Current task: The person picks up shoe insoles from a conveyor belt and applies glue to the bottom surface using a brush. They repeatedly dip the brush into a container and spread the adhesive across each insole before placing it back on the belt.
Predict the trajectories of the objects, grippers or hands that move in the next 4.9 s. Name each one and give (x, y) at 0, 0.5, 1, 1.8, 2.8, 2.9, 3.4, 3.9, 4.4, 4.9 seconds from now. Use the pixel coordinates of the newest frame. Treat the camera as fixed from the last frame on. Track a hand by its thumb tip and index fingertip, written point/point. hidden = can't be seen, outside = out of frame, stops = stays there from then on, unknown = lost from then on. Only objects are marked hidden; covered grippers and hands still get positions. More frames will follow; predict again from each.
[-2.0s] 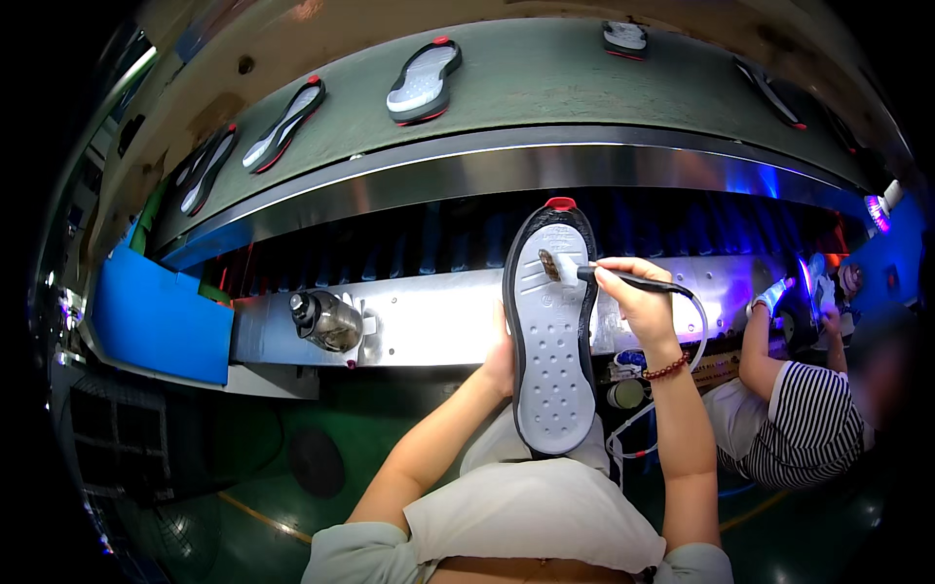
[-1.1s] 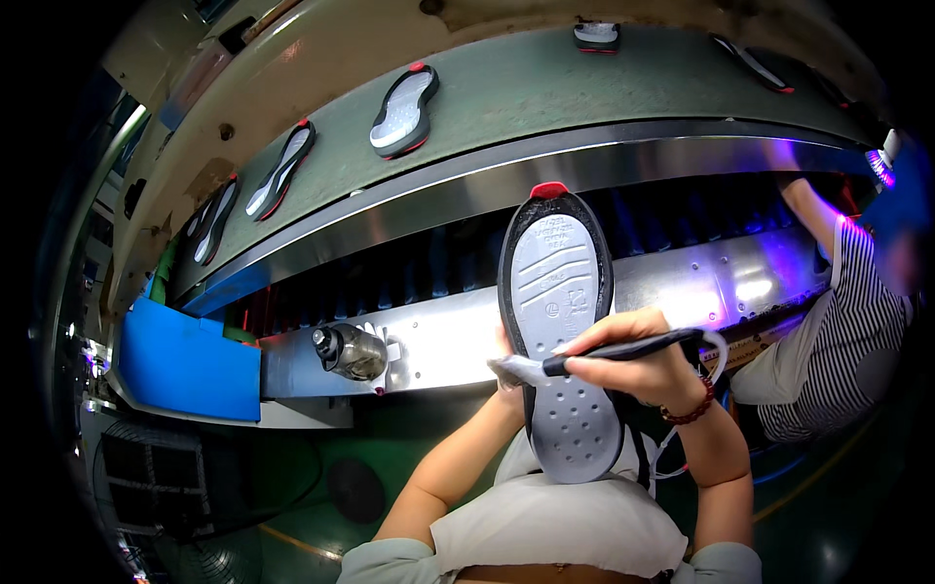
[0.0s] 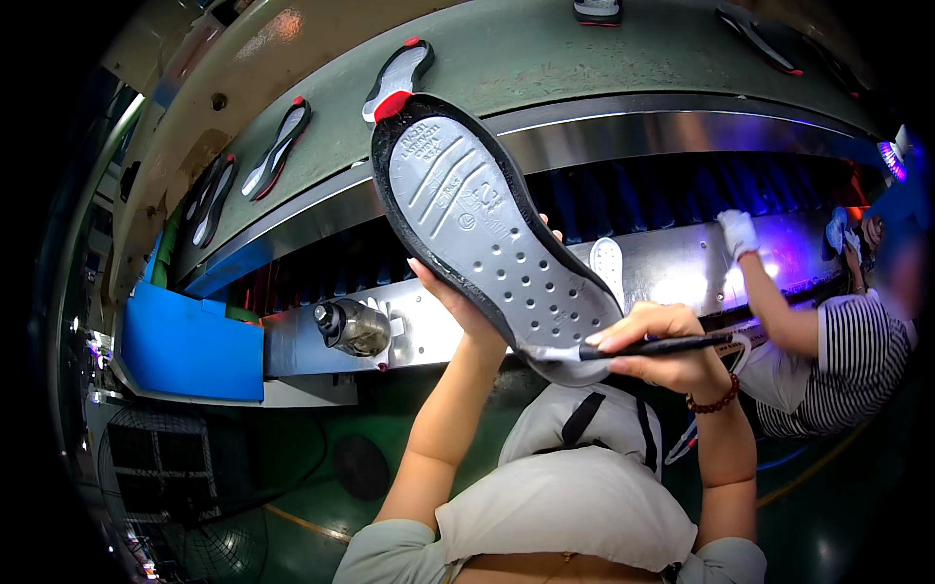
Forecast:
black glue brush with hose: (621, 349) (633, 348) (620, 356) (666, 389) (685, 345) (683, 343) (690, 322) (602, 329) (630, 328) (656, 345)
gray shoe sole with black rim and red tip: (489, 245) (500, 242) (597, 244) hidden hidden hidden hidden (552, 323) (496, 330) (511, 322)
left hand: (408, 263)/(500, 203) (415, 251)/(492, 210) (493, 299)/(543, 275) unknown
right hand: (617, 367)/(609, 348) (634, 360)/(627, 346) (618, 381)/(609, 361) (657, 408)/(642, 399) (682, 368)/(674, 352) (677, 360)/(667, 349) (681, 343)/(669, 324) (588, 325)/(594, 315) (625, 327)/(625, 318) (654, 341)/(657, 336)

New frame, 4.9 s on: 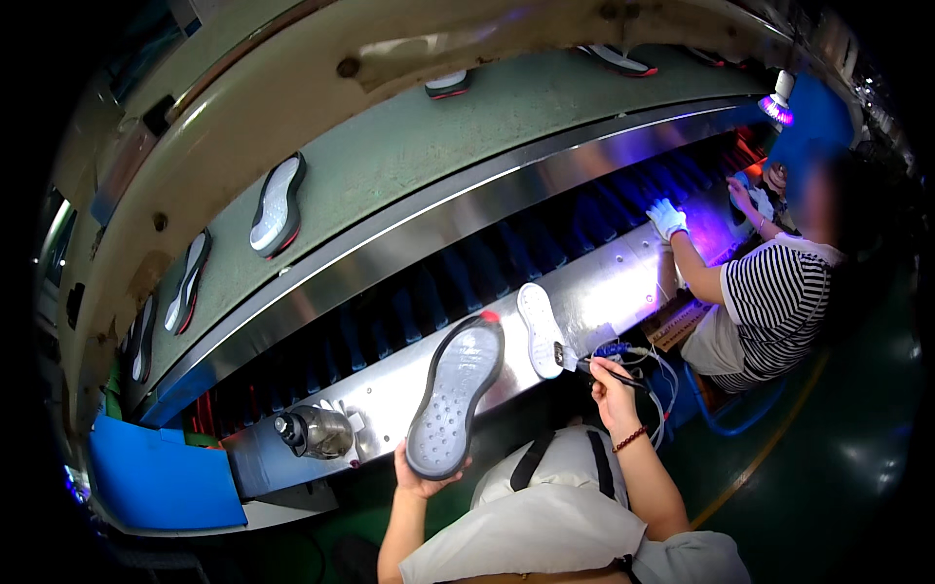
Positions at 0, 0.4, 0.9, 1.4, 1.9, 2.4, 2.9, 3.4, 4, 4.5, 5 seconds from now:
black glue brush with hose: (596, 369) (607, 357) (612, 337) (638, 346) (632, 357) (611, 348) (593, 360) (574, 369) (516, 373) (549, 335) (547, 301)
gray shoe sole with black rim and red tip: (454, 394) (584, 108) (531, 96) stops
gray shoe sole with black rim and red tip: (619, 60) (619, 60) hidden hidden hidden (631, 121) (526, 303) (386, 428) (470, 396) (508, 372) (537, 369)
left hand: (399, 437)/(445, 425) (477, 152)/(543, 153) (624, 77)/(613, 87) (645, 104)/(636, 82) (633, 92)/(624, 76) (586, 138)/(563, 135) (450, 373)/(474, 346) (340, 436)/(385, 390) (400, 388)/(458, 357) (428, 357)/(495, 327) (451, 348)/(519, 318)
right hand: (593, 366)/(594, 361) (602, 354)/(603, 351) (608, 334)/(607, 332) (632, 342)/(630, 339) (627, 353)/(624, 353) (609, 347)/(606, 343) (592, 358)/(589, 356) (570, 372)/(568, 361) (518, 379)/(509, 364) (553, 338)/(542, 324) (538, 307)/(532, 299)

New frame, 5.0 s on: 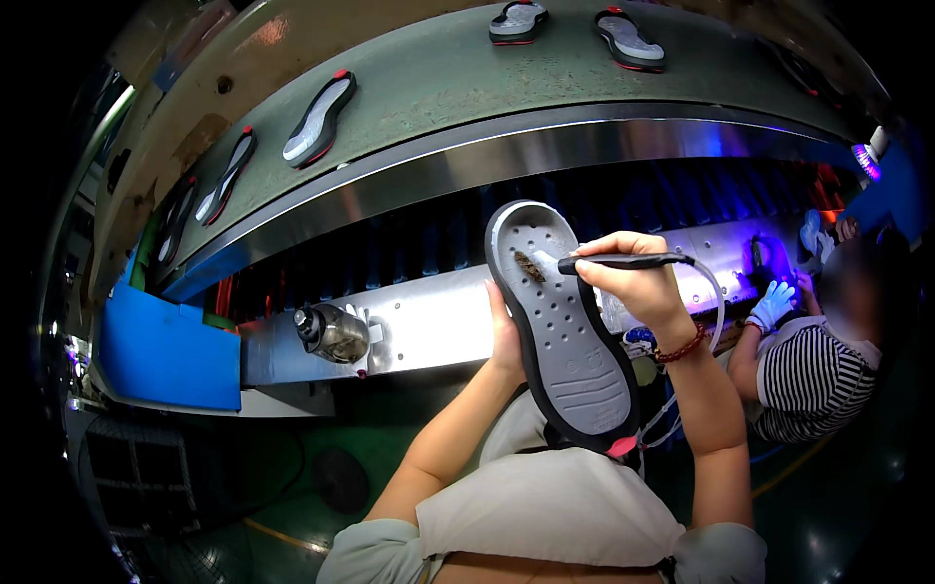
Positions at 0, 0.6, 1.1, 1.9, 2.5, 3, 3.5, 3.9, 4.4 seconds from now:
black glue brush with hose: (592, 263) (595, 277) (583, 343) (629, 341) (622, 340) (601, 366) (616, 325) (608, 333) (611, 351)
gray shoe sole with black rim and red tip: (562, 328) (541, 314) (518, 300) (498, 271) (531, 212) (532, 218) (556, 207) (570, 205) (593, 209)
left hand: (484, 283)/(560, 274) (444, 277)/(517, 254) (423, 278)/(497, 246) (391, 253)/(457, 215) (433, 296)/(524, 241) (464, 266)/(508, 239) (448, 265)/(533, 224) (471, 259)/(530, 221) (486, 240)/(557, 219)
right hand: (581, 265)/(577, 257) (581, 296)/(575, 282) (571, 352)/(566, 337) (621, 372)/(615, 352) (630, 351)/(627, 331) (596, 380)/(595, 364) (611, 341)/(612, 324) (598, 355)/(598, 336) (600, 369)/(594, 353)

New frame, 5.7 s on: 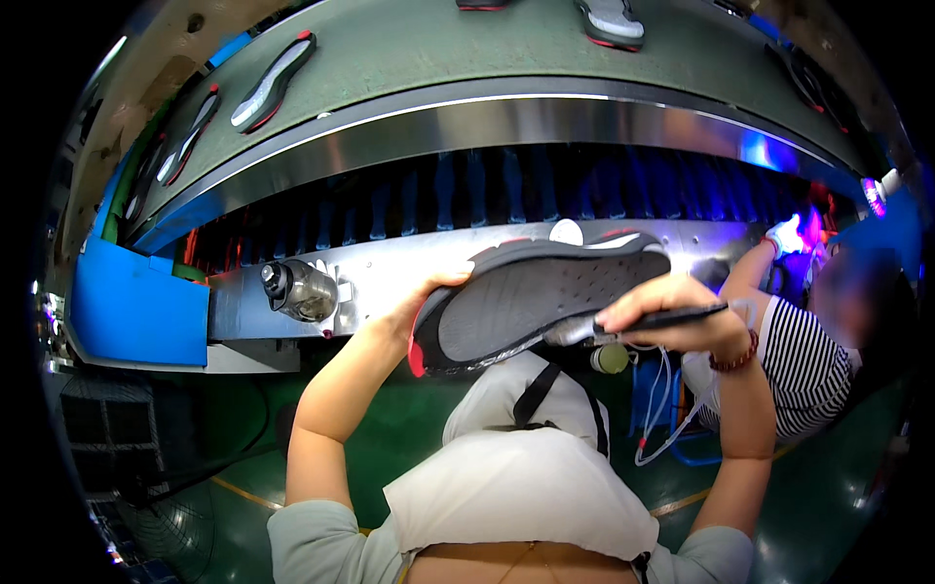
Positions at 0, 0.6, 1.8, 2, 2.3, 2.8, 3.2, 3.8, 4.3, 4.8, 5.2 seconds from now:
black glue brush with hose: (631, 323) (601, 248) (589, 289) (594, 282) (599, 298) (608, 339) (609, 302) (605, 321) (644, 341) (642, 332) (667, 314)
gray shoe sole with black rim and red tip: (533, 299) (529, 286) (518, 264) (503, 245) (477, 215) (468, 210) (491, 182) (593, 200) (583, 299) (552, 306) (536, 291)
left hand: (459, 267)/(500, 260) (483, 232)/(569, 254) (443, 223)/(538, 223) (420, 208)/(526, 192) (385, 202)/(504, 154) (376, 192)/(491, 145) (411, 205)/(517, 186) (469, 247)/(529, 239) (537, 261)/(556, 286) (482, 267)/(499, 287) (441, 261)/(466, 270)
right hand: (627, 346)/(616, 329) (595, 249)/(592, 235) (571, 303)/(565, 286) (580, 306)/(578, 290) (586, 321)/(582, 303) (603, 351)/(596, 333) (615, 312)/(613, 292) (602, 344)/(595, 324) (638, 363)/(625, 347) (644, 353)/(633, 339) (663, 330)/(656, 315)

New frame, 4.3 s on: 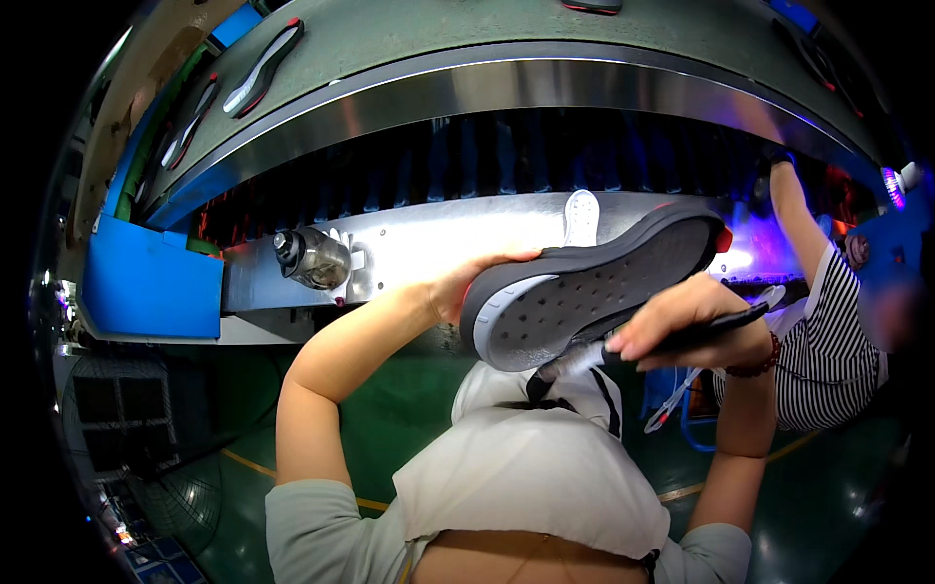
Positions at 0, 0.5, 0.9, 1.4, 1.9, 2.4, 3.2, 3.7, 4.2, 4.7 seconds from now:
black glue brush with hose: (650, 343) (651, 331) (680, 314) (686, 291) (656, 215) (685, 244) (692, 304) (654, 284) (629, 288) (616, 312)
gray shoe sole with black rim and red tip: (592, 289) (560, 293) (545, 275) (538, 279) (556, 242) (548, 224) (644, 53) outside stops
left hand: (542, 248)/(565, 273) (488, 249)/(507, 269) (446, 241)/(474, 250) (436, 249)/(462, 255) (485, 240)/(526, 249) (493, 213)/(540, 234) (655, 5)/(700, 37) (501, 47)/(489, 29) (443, 70)/(422, 63) (454, 64)/(428, 67)
right hand: (641, 366)/(628, 349) (651, 353)/(640, 338) (675, 331)/(667, 314) (680, 309)/(670, 293) (643, 218)/(644, 211) (676, 240)/(675, 234) (692, 303)/(691, 299) (650, 283)/(649, 277) (628, 284)/(626, 279) (619, 308)/(619, 301)

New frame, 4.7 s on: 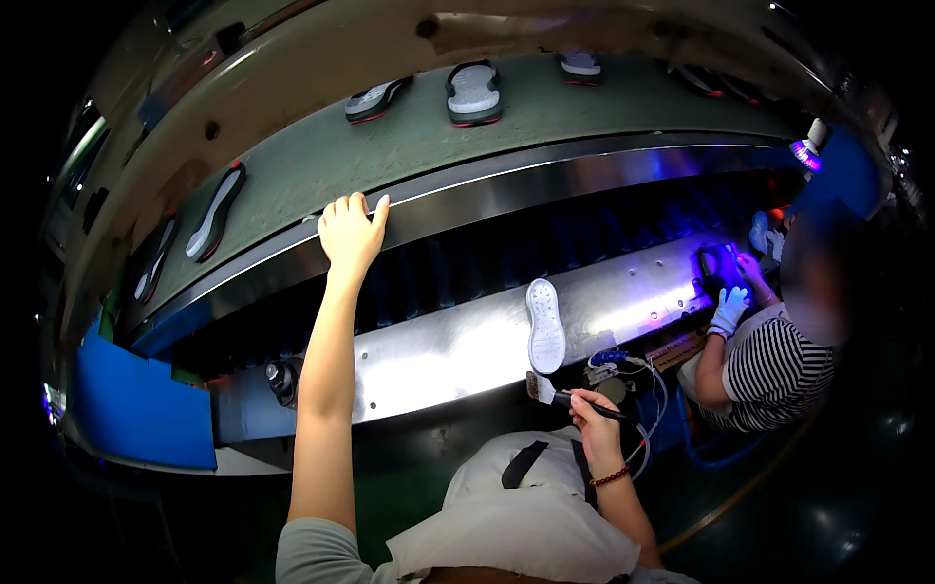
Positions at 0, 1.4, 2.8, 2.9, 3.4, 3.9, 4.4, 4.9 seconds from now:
black glue brush with hose: (573, 401) (636, 322) (618, 340) (612, 346) (589, 363) (597, 341) (584, 333) (554, 285)
gray shoe sole with black rim and red tip: (697, 80) hidden (640, 93) (626, 97) (523, 157) (423, 326) (452, 350) (530, 355)
left hand: (384, 201)/(361, 206) (650, 104)/(644, 95) (584, 138)/(578, 126) (577, 154)/(566, 141) (494, 211)/(516, 201) (358, 401)/(413, 350) (396, 335)/(465, 310) (467, 320)/(528, 306)
right hand: (574, 398)/(574, 391) (636, 320)/(632, 317) (614, 338)/(610, 332) (607, 343)/(603, 338) (594, 361)/(594, 355) (593, 343)/(597, 334) (591, 335)/(586, 321) (544, 286)/(541, 278)

